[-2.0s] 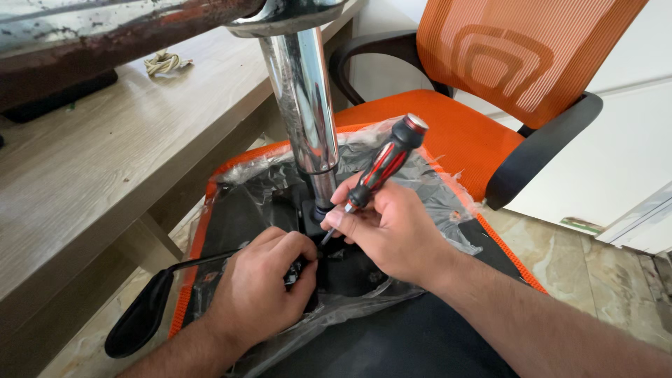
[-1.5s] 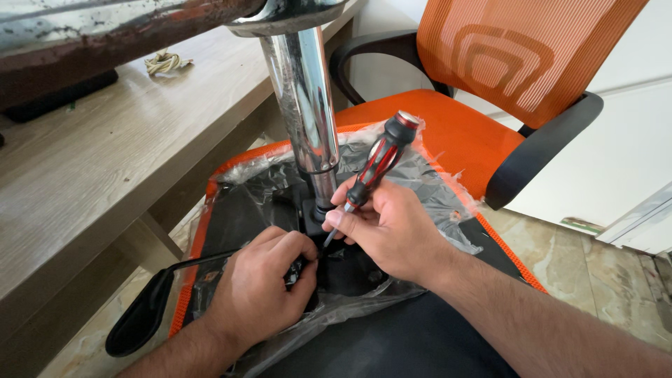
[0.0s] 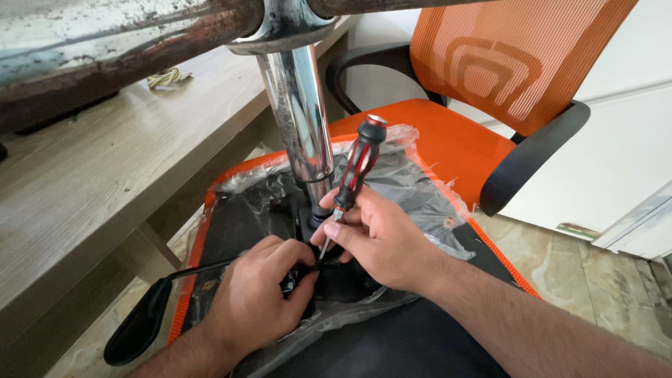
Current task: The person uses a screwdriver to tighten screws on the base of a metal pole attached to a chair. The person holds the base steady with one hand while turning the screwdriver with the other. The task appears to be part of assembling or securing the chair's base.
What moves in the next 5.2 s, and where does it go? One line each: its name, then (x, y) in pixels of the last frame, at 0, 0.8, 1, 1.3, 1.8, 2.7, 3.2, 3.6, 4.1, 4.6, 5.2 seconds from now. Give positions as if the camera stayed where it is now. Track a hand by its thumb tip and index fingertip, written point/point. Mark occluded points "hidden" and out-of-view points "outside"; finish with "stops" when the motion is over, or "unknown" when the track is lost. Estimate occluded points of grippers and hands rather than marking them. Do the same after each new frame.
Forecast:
right hand: (331, 228)/(325, 211) (325, 231)/(324, 209) (327, 231)/(325, 211) (328, 231)/(326, 213) (328, 231)/(330, 221) (325, 231)/(330, 233) (323, 232)/(332, 227) (323, 234)/(331, 233) (324, 225)/(331, 221) (326, 228)/(331, 226) (327, 232)/(325, 214)

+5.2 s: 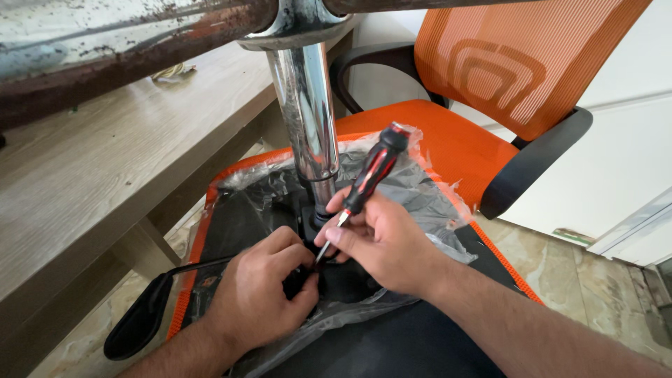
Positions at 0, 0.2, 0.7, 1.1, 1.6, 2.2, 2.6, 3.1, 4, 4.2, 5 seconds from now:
red and black screwdriver: (362, 190) (356, 193) (358, 192) (354, 195) (348, 197) (344, 193) (353, 199) (353, 205) (363, 202) (370, 202) (364, 210)
left hand: (312, 282)/(308, 269) (312, 282)/(307, 268) (314, 279)/(308, 267) (313, 280)/(309, 264) (314, 277)/(311, 265) (315, 279)/(312, 263) (314, 279)/(311, 263) (311, 281)/(309, 268) (312, 269)/(308, 257) (308, 257)/(304, 247) (301, 252)/(304, 242)
right hand: (332, 230)/(330, 212) (331, 236)/(331, 220) (328, 237)/(339, 229) (325, 240)/(335, 232) (321, 240)/(323, 242) (321, 243)/(318, 237) (321, 246)/(319, 243) (320, 254)/(325, 250) (333, 236)/(328, 217) (338, 227)/(336, 205) (335, 222)/(329, 217)

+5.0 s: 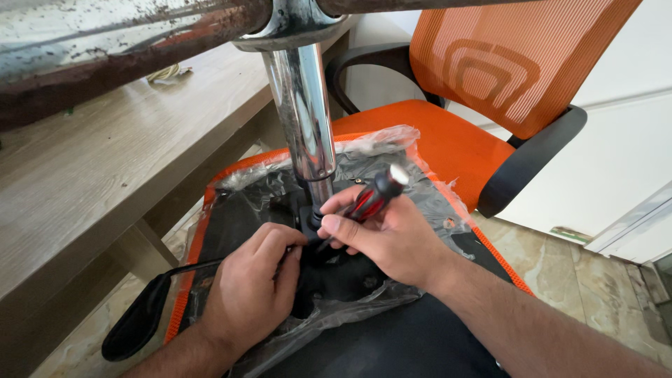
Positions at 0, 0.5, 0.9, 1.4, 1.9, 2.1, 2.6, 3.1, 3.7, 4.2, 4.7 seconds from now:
red and black screwdriver: (359, 211) (361, 213) (361, 212) (384, 199) (398, 206) (383, 198) (380, 194) (448, 160) (426, 164) (420, 170) (419, 173)
left hand: (297, 253)/(300, 243) (294, 248)/(301, 230) (301, 252)/(303, 237) (305, 255)/(301, 244) (307, 259)/(294, 239) (308, 260)/(291, 248) (303, 253)/(296, 241) (296, 242)/(293, 233) (295, 208)/(292, 195) (284, 220)/(283, 215) (286, 222)/(287, 218)
right hand: (331, 223)/(325, 218) (332, 222)/(329, 221) (331, 223)/(328, 223) (367, 190)/(352, 199) (380, 211)/(374, 199) (365, 194)/(364, 197) (368, 183)/(368, 175) (450, 130)/(469, 121) (446, 136)/(470, 128) (441, 145)/(453, 148) (436, 150)/(451, 150)

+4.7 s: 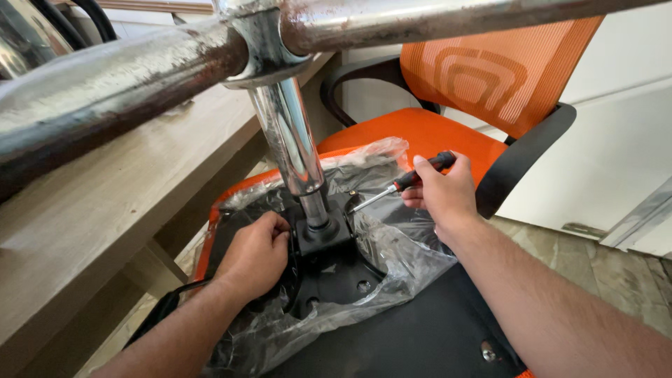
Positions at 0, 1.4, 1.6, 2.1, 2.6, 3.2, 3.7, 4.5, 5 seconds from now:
red and black screwdriver: (407, 180) (404, 189) (404, 192) (402, 193) (399, 192) (388, 201) (355, 218) (351, 208) (303, 240)
left hand: (285, 234)/(286, 230) (269, 245)/(266, 240) (266, 245)/(266, 240) (263, 235)/(262, 236) (268, 244)/(260, 242) (290, 266)/(281, 258) (297, 271)/(272, 263) (260, 245)/(263, 240) (294, 246)/(290, 235)
right hand: (420, 157)/(437, 156) (418, 169)/(428, 161) (416, 167)/(426, 165) (416, 170)/(427, 167) (419, 170)/(430, 169) (403, 166)/(411, 162) (370, 188)/(382, 174) (365, 191)/(378, 165) (293, 269)/(307, 205)

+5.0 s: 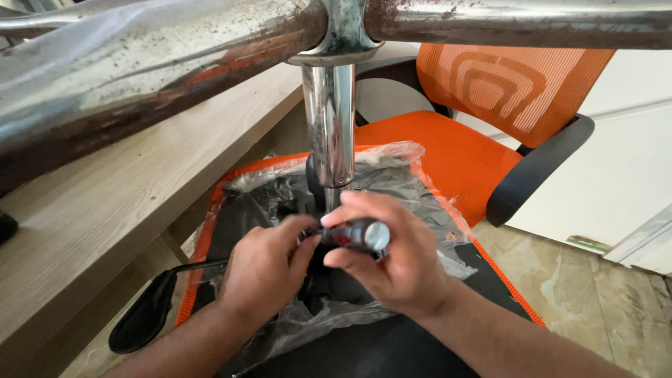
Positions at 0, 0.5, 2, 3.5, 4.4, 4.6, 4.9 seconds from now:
red and black screwdriver: (343, 235) (342, 228) (303, 247) (308, 230) (316, 226) (301, 236) (306, 220)
left hand: (317, 239)/(313, 227) (316, 248)/(314, 239) (309, 251)/(323, 232) (316, 245)/(311, 241) (312, 247)/(308, 243) (309, 251)/(309, 246) (313, 248)/(315, 238)
right hand: (329, 265)/(352, 198) (327, 256)/(357, 189) (308, 266)/(308, 203) (302, 247)/(311, 216) (296, 250)/(316, 223) (294, 250)/(292, 218) (303, 243)/(312, 209)

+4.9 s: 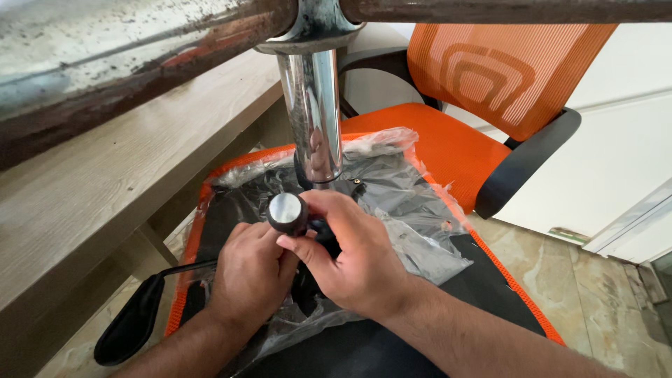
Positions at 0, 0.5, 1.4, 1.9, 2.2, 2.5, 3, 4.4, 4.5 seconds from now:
red and black screwdriver: (289, 216) (300, 220) (307, 231) (292, 235) (303, 225) (300, 234) (296, 205) (345, 187) (344, 188)
right hand: (286, 241)/(295, 206) (286, 243)/(295, 212) (290, 250)/(298, 206) (287, 255)/(295, 199) (290, 245)/(302, 193) (288, 250)/(288, 203) (287, 226)/(293, 184) (353, 187)/(390, 121) (355, 193)/(392, 126)

